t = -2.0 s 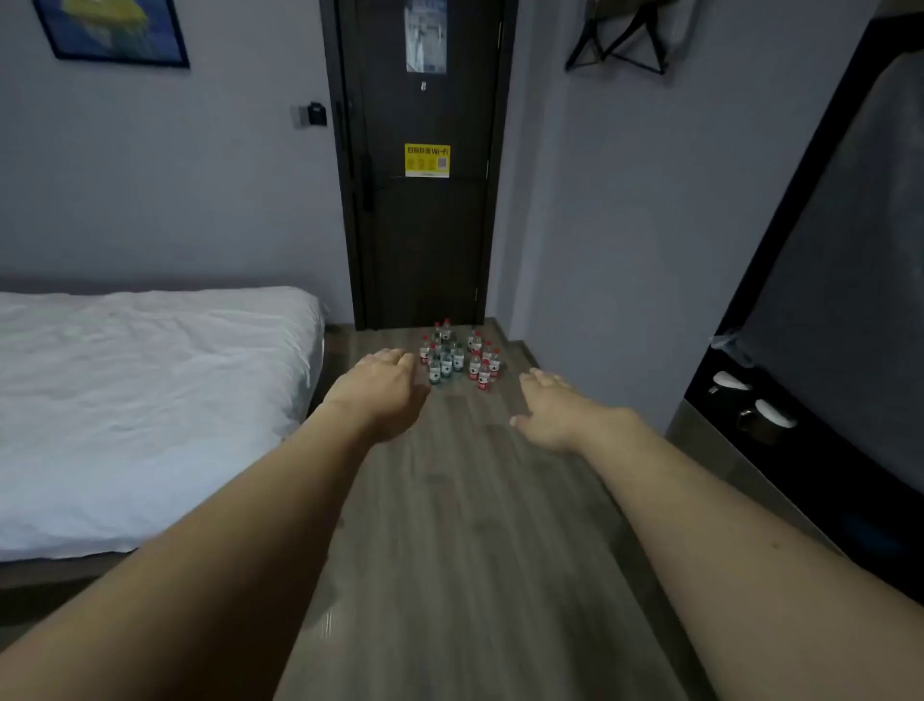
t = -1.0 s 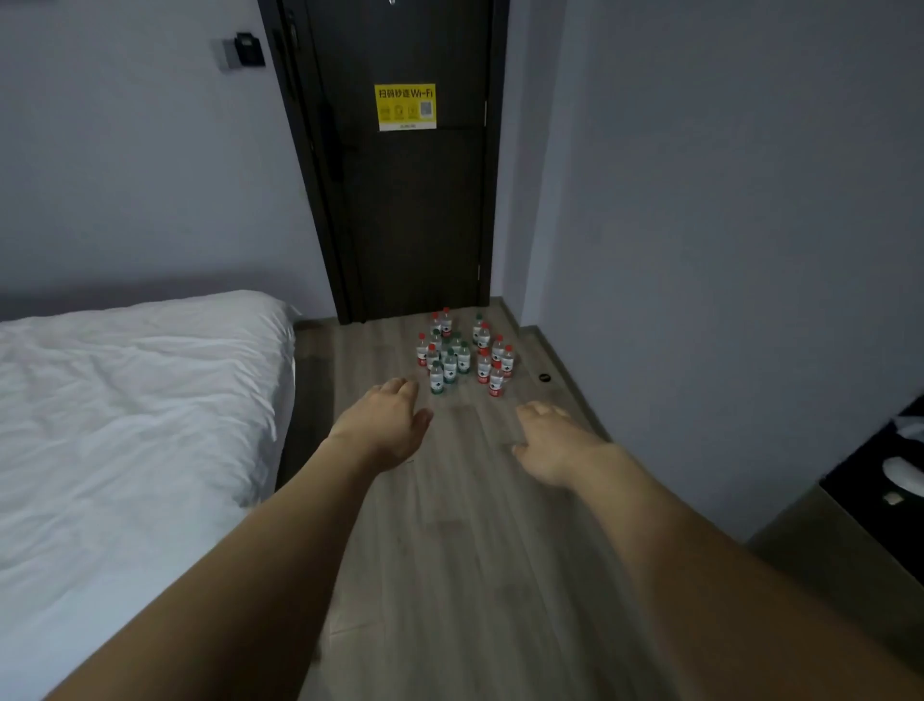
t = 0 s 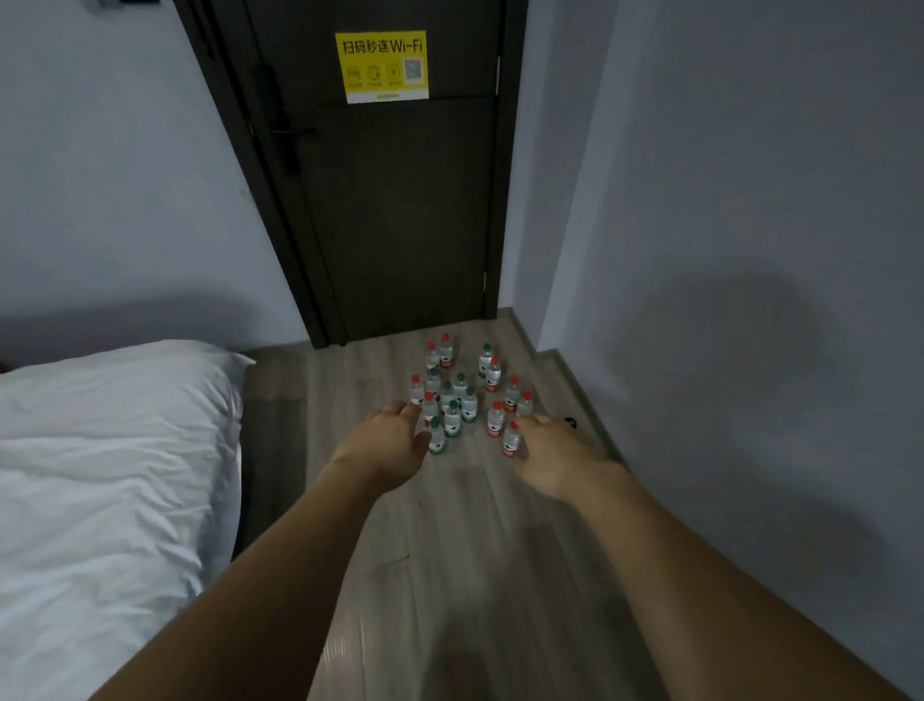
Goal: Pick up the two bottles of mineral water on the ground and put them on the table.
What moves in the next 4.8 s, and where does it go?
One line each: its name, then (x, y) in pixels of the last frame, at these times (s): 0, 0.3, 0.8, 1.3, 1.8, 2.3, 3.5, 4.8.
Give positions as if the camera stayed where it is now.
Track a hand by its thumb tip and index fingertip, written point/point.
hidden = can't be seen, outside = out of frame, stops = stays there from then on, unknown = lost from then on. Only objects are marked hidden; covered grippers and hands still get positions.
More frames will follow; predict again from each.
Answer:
green-capped water bottle: (436, 435) (436, 435) (436, 435) (436, 435) (436, 435) (437, 438) (448, 289) (563, 268)
green-capped water bottle: (452, 418) (452, 418) (452, 418) (452, 418) (452, 418) (450, 420) (499, 295) (609, 313)
left hand: (427, 432)/(416, 403) (412, 365)/(402, 349) (417, 305)/(412, 298) (422, 365)/(421, 358) (430, 416)/(429, 409) (436, 421)/(434, 420) (447, 258)/(443, 253) (572, 230)/(566, 228)
right hand: (512, 455)/(512, 423) (486, 383)/(486, 367) (467, 314)/(469, 310) (455, 369)/(456, 361) (455, 415)/(456, 402) (450, 408)/(452, 403) (501, 265)/(507, 263) (626, 273)/(630, 271)

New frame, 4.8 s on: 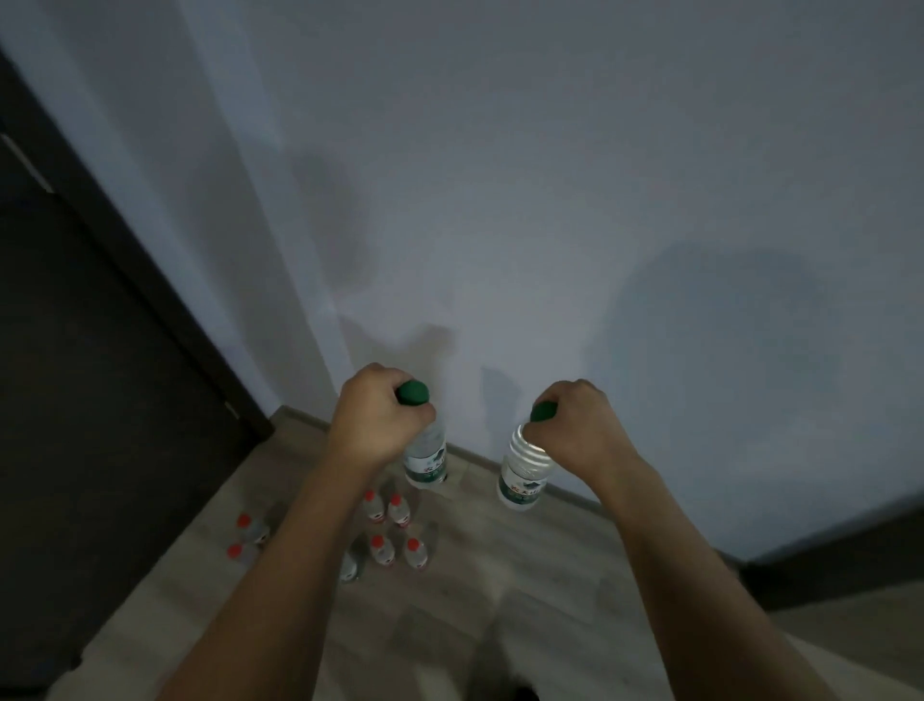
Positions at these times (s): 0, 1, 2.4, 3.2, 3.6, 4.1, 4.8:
green-capped water bottle: (423, 441) (778, 514) outside hidden hidden hidden hidden
green-capped water bottle: (527, 463) (899, 619) hidden hidden hidden hidden hidden
left hand: (422, 410)/(409, 410) (788, 472)/(779, 469) unknown
right hand: (539, 426)/(535, 415) outside unknown

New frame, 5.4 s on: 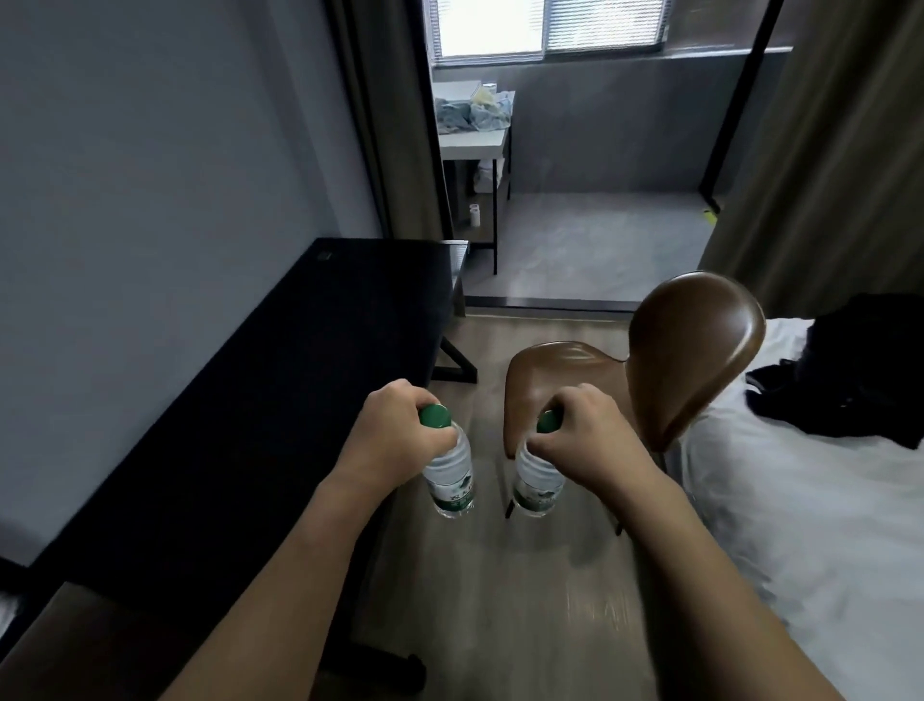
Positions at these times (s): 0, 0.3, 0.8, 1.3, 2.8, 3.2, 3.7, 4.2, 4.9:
green-capped water bottle: (448, 465) (466, 385) (458, 289) (425, 277) (148, 494) (108, 516) (107, 520) (99, 521) (99, 521)
green-capped water bottle: (539, 471) (542, 407) (508, 315) (465, 300) (214, 451) (175, 467) stops
left hand: (452, 430)/(443, 420) (475, 340)/(466, 333) (462, 253)/(460, 250) (424, 239)/(419, 238) (110, 455)/(104, 460) (70, 484)/(64, 490) (61, 489)/(54, 496) (55, 470)/(1, 490) outside
right hand: (533, 434)/(547, 424) (533, 349)/(543, 341) (502, 258)/(506, 254) (453, 247)/(455, 241) (173, 405)/(161, 406) (130, 422)/(122, 426) (122, 421)/(112, 425) (113, 411)/(73, 399) (40, 578)/outside

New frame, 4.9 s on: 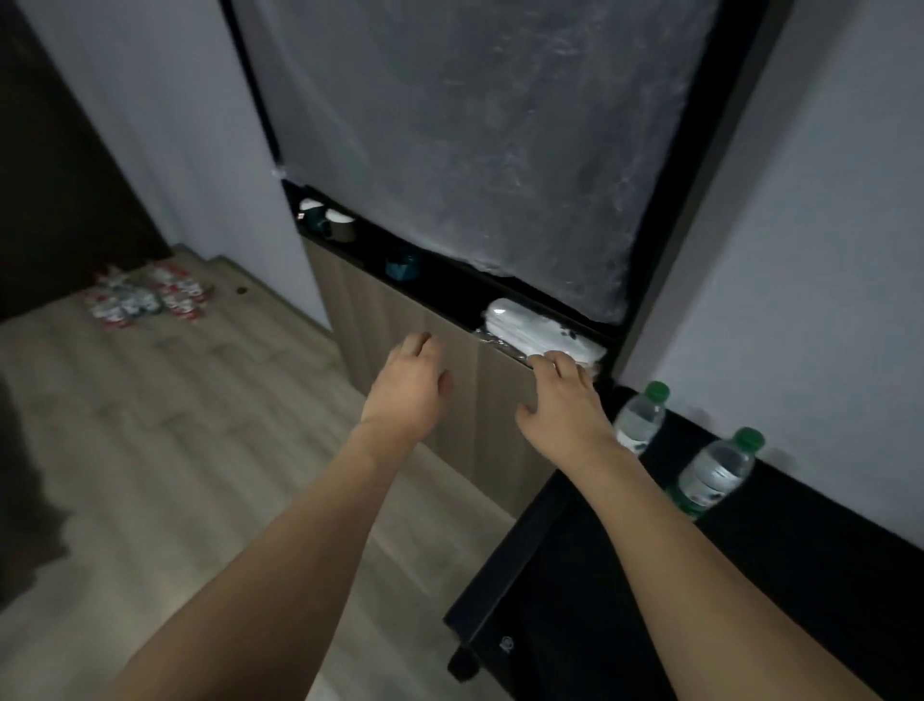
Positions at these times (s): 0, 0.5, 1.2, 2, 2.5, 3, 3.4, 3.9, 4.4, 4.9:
left hand: (443, 376)/(433, 348) (127, 398)/(106, 364) outside outside outside outside outside outside outside outside
right hand: (522, 405)/(532, 354) (238, 417)/(243, 356) outside (42, 350)/(59, 333) (11, 295)/(32, 285) outside/(8, 243) outside/(13, 210) outside/(5, 182) outside outside

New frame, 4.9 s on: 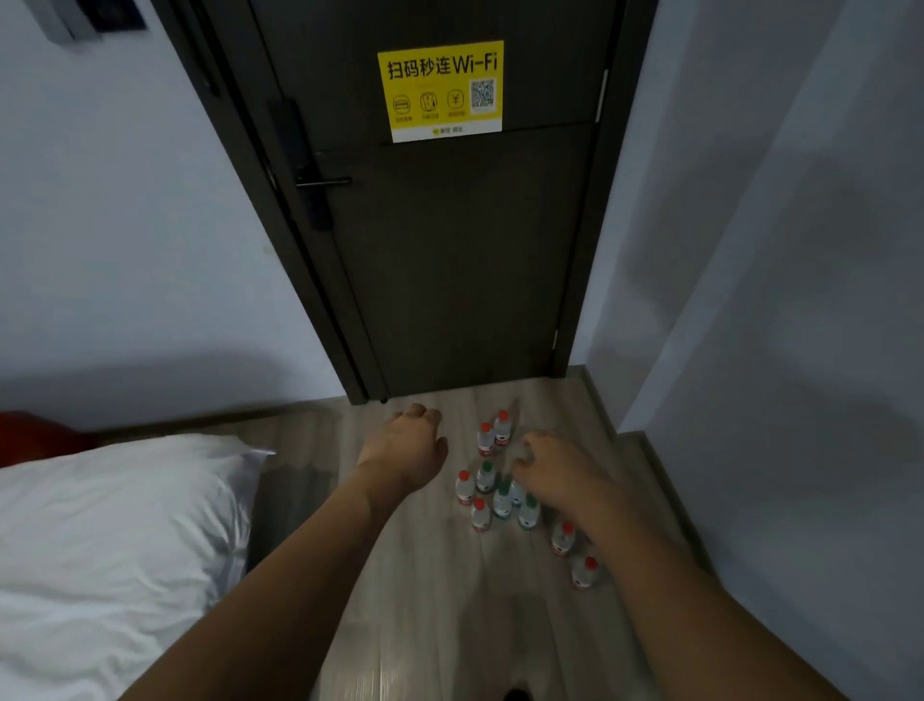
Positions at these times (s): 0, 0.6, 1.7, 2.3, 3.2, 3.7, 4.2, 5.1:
red-capped water bottle: (465, 487) (465, 487) (468, 489) (467, 491) (483, 381) (540, 379) (619, 394) (789, 610)
red-capped water bottle: (479, 515) (479, 515) (477, 512) (479, 515) (526, 411) (611, 439) (665, 470) outside
left hand: (445, 434)/(437, 411) (437, 391)/(434, 380) (464, 480)/(463, 472) (462, 483)/(461, 479) (482, 351)/(482, 342) (552, 353)/(553, 340) (639, 368)/(649, 350) (840, 599)/(863, 598)
right hand: (514, 458)/(518, 453) (475, 407)/(482, 410) (475, 503)/(477, 498) (479, 505)/(481, 499) (523, 378)/(528, 372) (616, 397)/(630, 394) (683, 431)/(704, 429) outside

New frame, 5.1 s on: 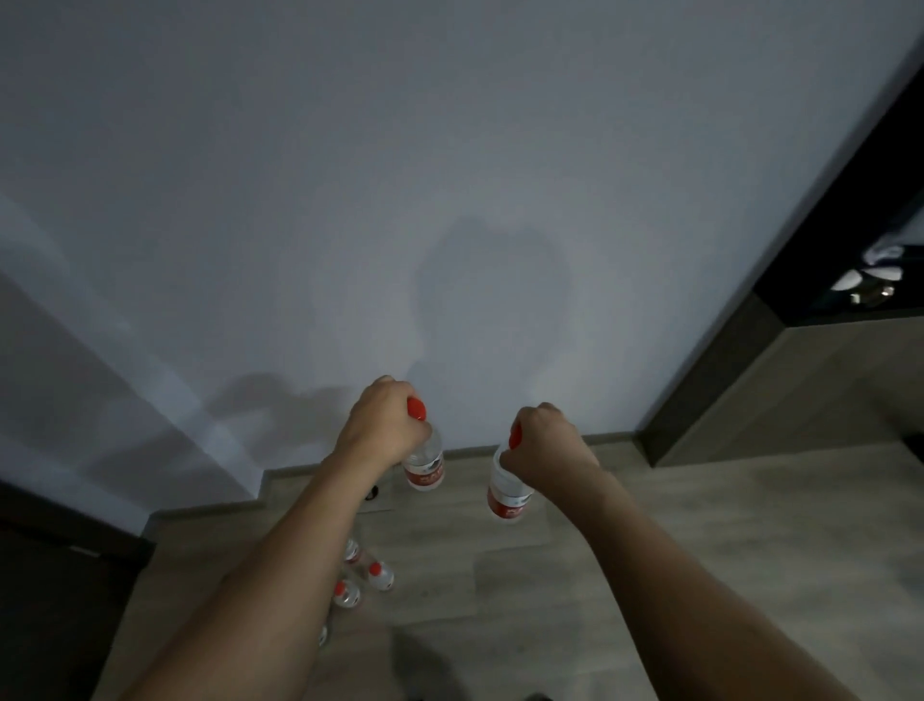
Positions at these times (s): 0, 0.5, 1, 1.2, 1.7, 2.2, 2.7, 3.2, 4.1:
red-capped water bottle: (423, 449) (584, 448) (764, 490) (847, 531) outside outside outside outside outside
red-capped water bottle: (510, 480) (681, 499) (849, 591) outside outside outside outside outside outside
left hand: (419, 426)/(420, 411) (583, 419)/(584, 409) (776, 464)/(772, 456) (869, 505)/(871, 504) outside outside outside outside outside
right hand: (507, 454)/(515, 435) (682, 470)/(689, 456) (862, 559)/(876, 550) outside outside outside outside outside outside

